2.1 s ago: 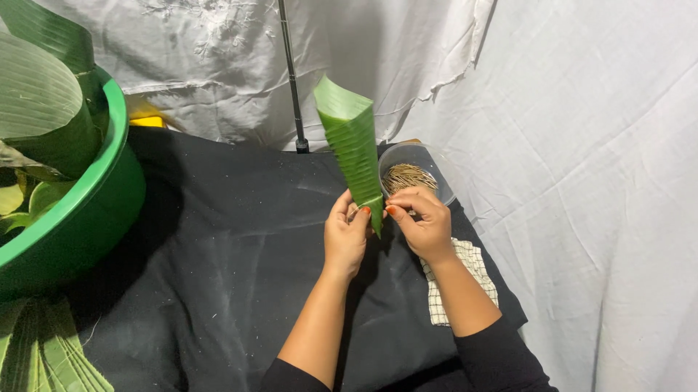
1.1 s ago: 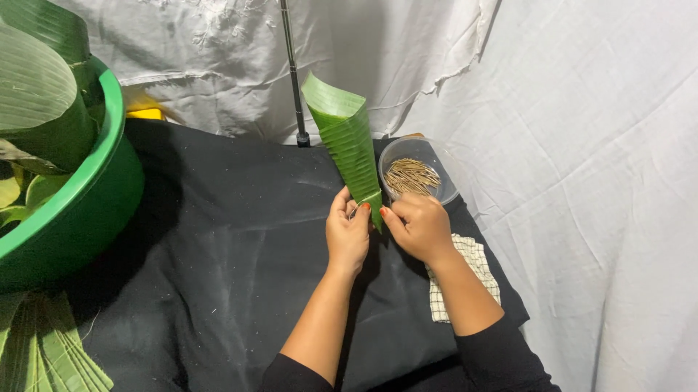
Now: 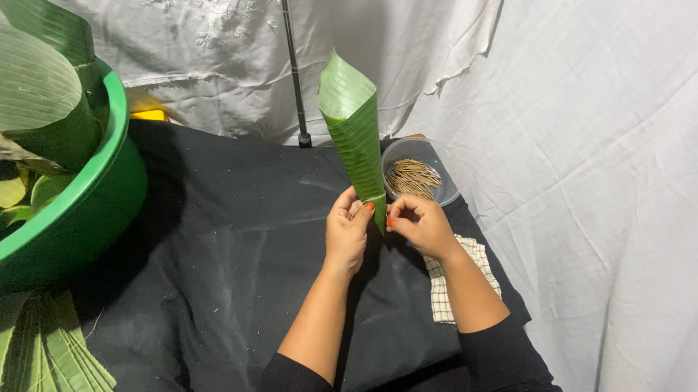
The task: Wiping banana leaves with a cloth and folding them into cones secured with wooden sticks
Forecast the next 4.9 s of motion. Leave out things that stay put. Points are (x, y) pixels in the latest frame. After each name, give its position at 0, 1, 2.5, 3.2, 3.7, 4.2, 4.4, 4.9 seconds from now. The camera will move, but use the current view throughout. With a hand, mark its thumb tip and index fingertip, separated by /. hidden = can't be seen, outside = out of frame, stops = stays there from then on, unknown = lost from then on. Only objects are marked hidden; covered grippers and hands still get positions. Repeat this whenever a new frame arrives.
banana leaf cone: (356, 138) (352, 146) (375, 138) (392, 143) (401, 134) (401, 129) (395, 132) (388, 141)
thin wooden stick: (387, 216) (388, 203) (383, 200) (382, 203) (381, 204) (386, 205) stops
right hand: (387, 225)/(391, 225) (389, 201)/(391, 202) (386, 196)/(388, 198) (385, 200)/(388, 203) (383, 202)/(384, 202) (388, 204)/(388, 203) (392, 200)/(393, 202) (392, 198)/(393, 199)

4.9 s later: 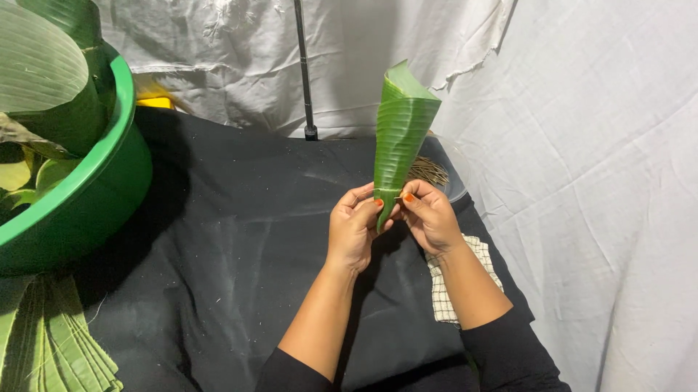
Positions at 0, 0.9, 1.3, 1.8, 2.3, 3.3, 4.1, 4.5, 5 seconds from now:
banana leaf cone: (400, 135) (404, 120) (397, 121) (412, 122) (454, 137) (465, 154) (447, 158) (395, 132) (366, 123)
left hand: (380, 202)/(376, 187) (383, 202)/(379, 189) (379, 200)/(376, 187) (385, 201)/(382, 184) (406, 221)/(398, 195) (412, 245)/(418, 222) (402, 229)/(410, 217) (380, 204)/(389, 195) (363, 195)/(370, 180)
right hand: (403, 194)/(403, 194) (398, 195)/(399, 196) (390, 199)/(395, 195) (397, 197)/(401, 198) (410, 198)/(420, 173) (417, 209)/(426, 164) (427, 198)/(426, 169) (389, 214)/(396, 206) (409, 199)/(410, 206)

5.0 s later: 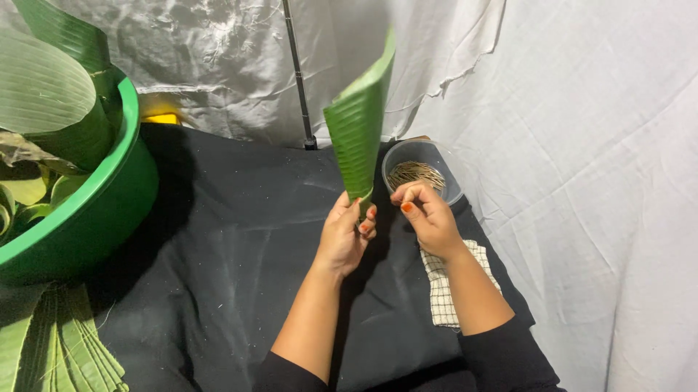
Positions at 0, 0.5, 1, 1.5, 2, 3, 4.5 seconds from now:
banana leaf cone: (359, 131) (390, 140) (385, 137) (378, 133) (378, 133) (395, 136) (439, 159)
left hand: (359, 200)/(365, 185) (398, 227)/(393, 193) (371, 203)/(387, 196) (363, 200)/(371, 181) (363, 200)/(366, 178) (371, 200)/(380, 185) (394, 227)/(391, 216)
right hand: (402, 202)/(404, 208) (388, 207)/(393, 212) (391, 209)/(402, 214) (402, 200)/(387, 196) (399, 198)/(385, 195) (393, 199)/(389, 200) (420, 198)/(437, 158)

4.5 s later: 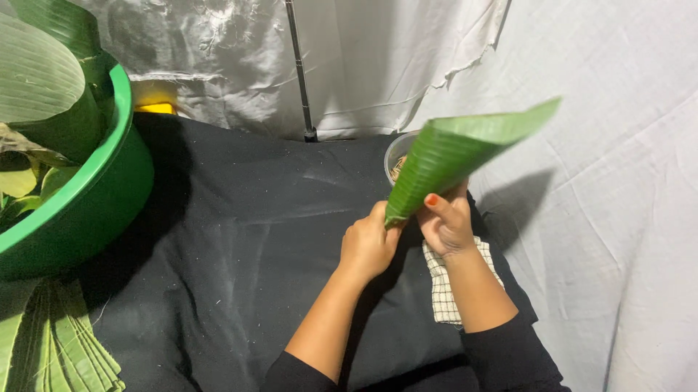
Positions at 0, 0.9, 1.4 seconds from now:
banana leaf cone: (445, 156) (446, 161) (345, 116)
left hand: (397, 225)/(393, 213) (370, 204)/(381, 209) (250, 174)/(261, 175)
right hand: (424, 195)/(443, 155) (542, 145)/(471, 125) (429, 96)/(380, 65)

